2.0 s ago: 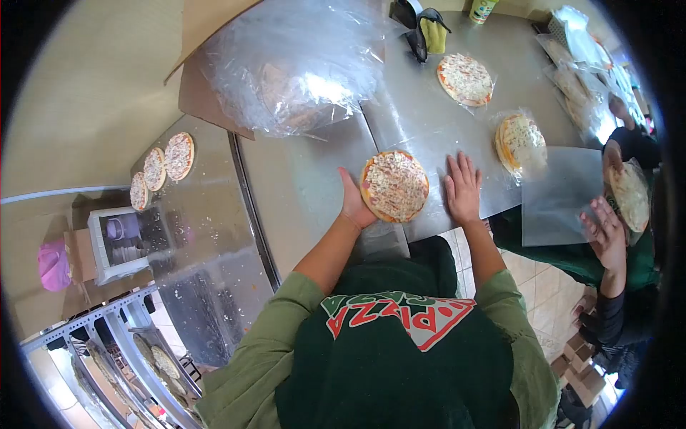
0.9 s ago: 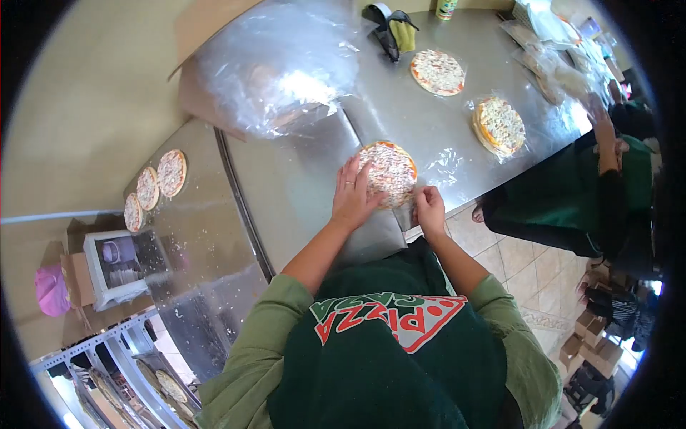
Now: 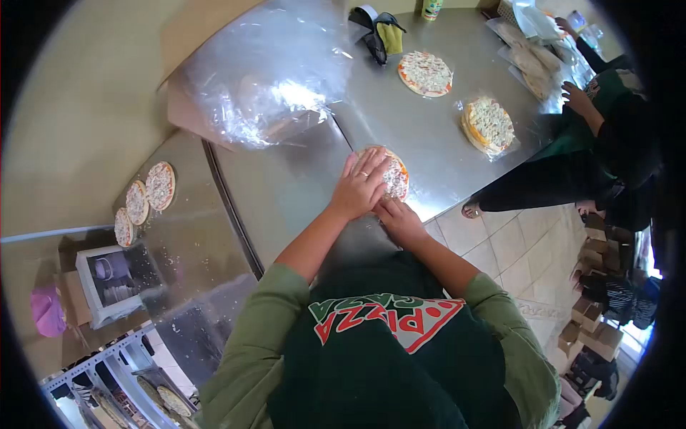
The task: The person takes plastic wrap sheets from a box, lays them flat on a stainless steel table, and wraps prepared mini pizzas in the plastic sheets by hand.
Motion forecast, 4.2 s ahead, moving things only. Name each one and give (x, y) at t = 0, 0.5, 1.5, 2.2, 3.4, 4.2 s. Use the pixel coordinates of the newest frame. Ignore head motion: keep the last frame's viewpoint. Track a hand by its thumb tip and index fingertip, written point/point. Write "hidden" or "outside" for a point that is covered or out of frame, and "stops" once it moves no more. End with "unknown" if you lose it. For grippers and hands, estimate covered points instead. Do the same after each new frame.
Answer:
mini pizza: (379, 177) (370, 181) (429, 71) stops
clear plastic wrap sheet: (382, 180) (370, 181) (429, 71) stops
clear plastic wrap sheet: hidden hidden hidden (167, 169) (289, 224) (336, 214)
left hand: (389, 191)/(385, 159) (332, 197)/(332, 197) (314, 110)/(294, 96) (159, 211)/(163, 183) (273, 237)/(277, 233) (289, 199)/(306, 216)
right hand: (382, 220)/(376, 207) (383, 168)/(381, 158) (436, 87)/(453, 73) (244, 99)/(243, 82) (324, 216)/(312, 207) (352, 195)/(352, 195)

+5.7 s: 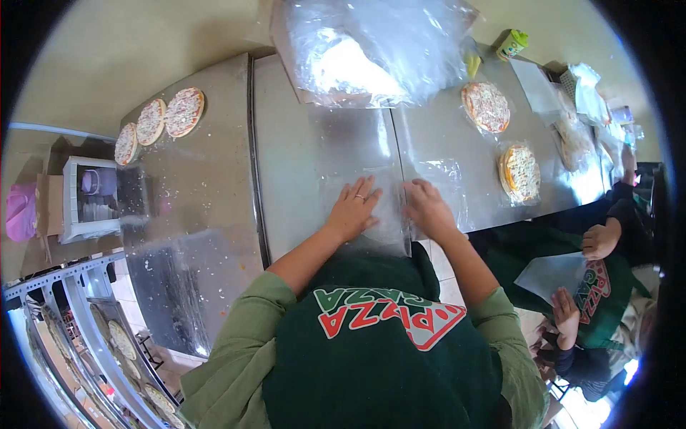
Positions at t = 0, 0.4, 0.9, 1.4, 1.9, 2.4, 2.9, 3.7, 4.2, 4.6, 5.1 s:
mini pizza: (184, 112) (184, 112) (186, 107) (229, 142) (404, 199) stops
clear plastic wrap sheet: (394, 198) (394, 203) (389, 201) (387, 191) (394, 193) (372, 200) (410, 195) (439, 195) (438, 199) (418, 195) (403, 198)
left hand: (374, 237)/(382, 187) (310, 161)/(282, 129) (148, 147)/(176, 124) (190, 160)/(212, 132) (365, 166)/(398, 181) (329, 179)/(319, 173) (395, 216)/(386, 188) (449, 212)/(460, 182) (449, 220)/(470, 167) (454, 157)/(463, 136) (385, 177)/(378, 154)
right hand: (416, 213)/(414, 181) (445, 211)/(437, 177) (437, 202)/(439, 175) (445, 198)/(446, 178) (451, 201)/(451, 186) (332, 256)/(334, 242) (417, 229)/(414, 232) (479, 202)/(482, 198) (474, 209)/(475, 207) (422, 222)/(423, 205) (414, 214)/(420, 200)

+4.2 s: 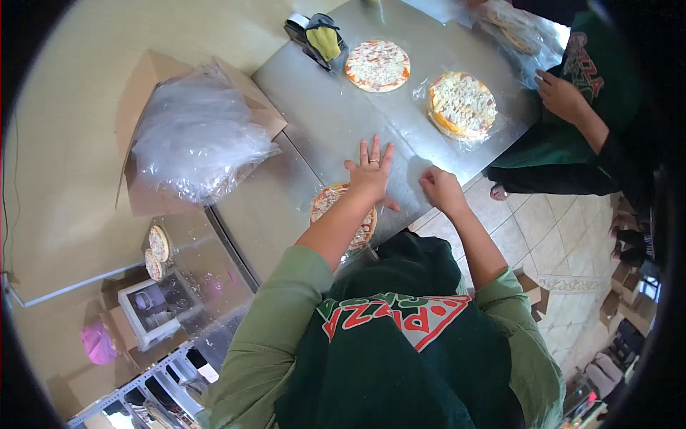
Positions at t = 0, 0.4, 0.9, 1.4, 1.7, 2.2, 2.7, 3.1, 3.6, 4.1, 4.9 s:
mini pizza: (343, 216) (343, 216) (338, 216) (346, 176) (375, 61) (359, 68) stops
clear plastic wrap sheet: (381, 193) (340, 212) (340, 215) (346, 173) (374, 61) (359, 68) stops
clear plastic wrap sheet: hidden hidden hidden hidden hidden (186, 191) (154, 276) (209, 293) (249, 255) (262, 249) (339, 226)
left hand: (395, 211)/(390, 144) (324, 171)/(317, 147) (310, 209)/(296, 193) (280, 200)/(266, 192) (245, 172)/(234, 169) (185, 196)/(185, 195) (148, 315)/(146, 304) (188, 306)/(193, 293) (231, 269)/(233, 268) (239, 256)/(250, 267) (325, 236)/(318, 223)
right hand: (422, 183)/(426, 177) (346, 240)/(339, 224) (345, 231)/(346, 215) (357, 160)/(346, 154) (384, 46)/(379, 47) (253, 228)/(240, 224) (213, 174)/(214, 159) (231, 278)/(208, 282) (275, 247)/(268, 238) (280, 231)/(278, 241) (377, 178)/(380, 175)

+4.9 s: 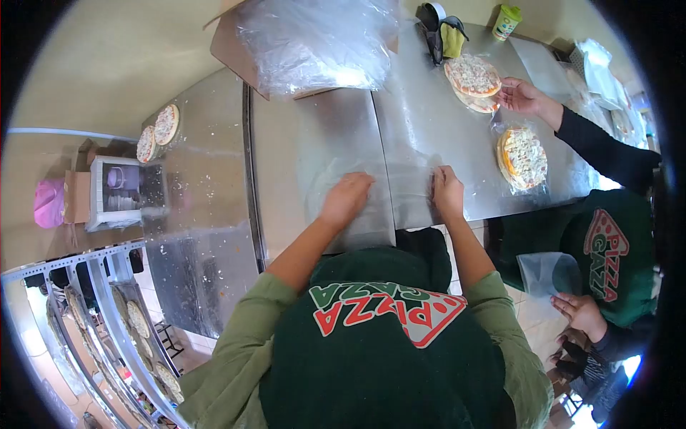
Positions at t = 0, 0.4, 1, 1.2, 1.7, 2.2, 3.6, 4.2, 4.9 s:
mini pizza: (166, 124) (166, 124) (166, 124) (166, 124) (167, 123) (223, 158) (389, 184) stops
clear plastic wrap sheet: (384, 193) (386, 196) (382, 192) (400, 190) (396, 190) (377, 187) (386, 180) (428, 183) (391, 186)
left hand: (368, 195)/(369, 179) (372, 214)/(370, 164) (244, 144)/(220, 131) (153, 164)/(167, 158) (154, 158)/(165, 129) (192, 172)/(210, 148) (353, 178)/(349, 166) (440, 188)/(453, 151) (376, 193)/(384, 166)
right hand: (438, 171)/(439, 170) (448, 164)/(445, 152) (440, 186)/(434, 155) (441, 180)/(443, 154) (441, 186)/(446, 155) (439, 178)/(443, 155) (409, 214)/(407, 218) (458, 198)/(471, 188) (408, 201)/(412, 188)

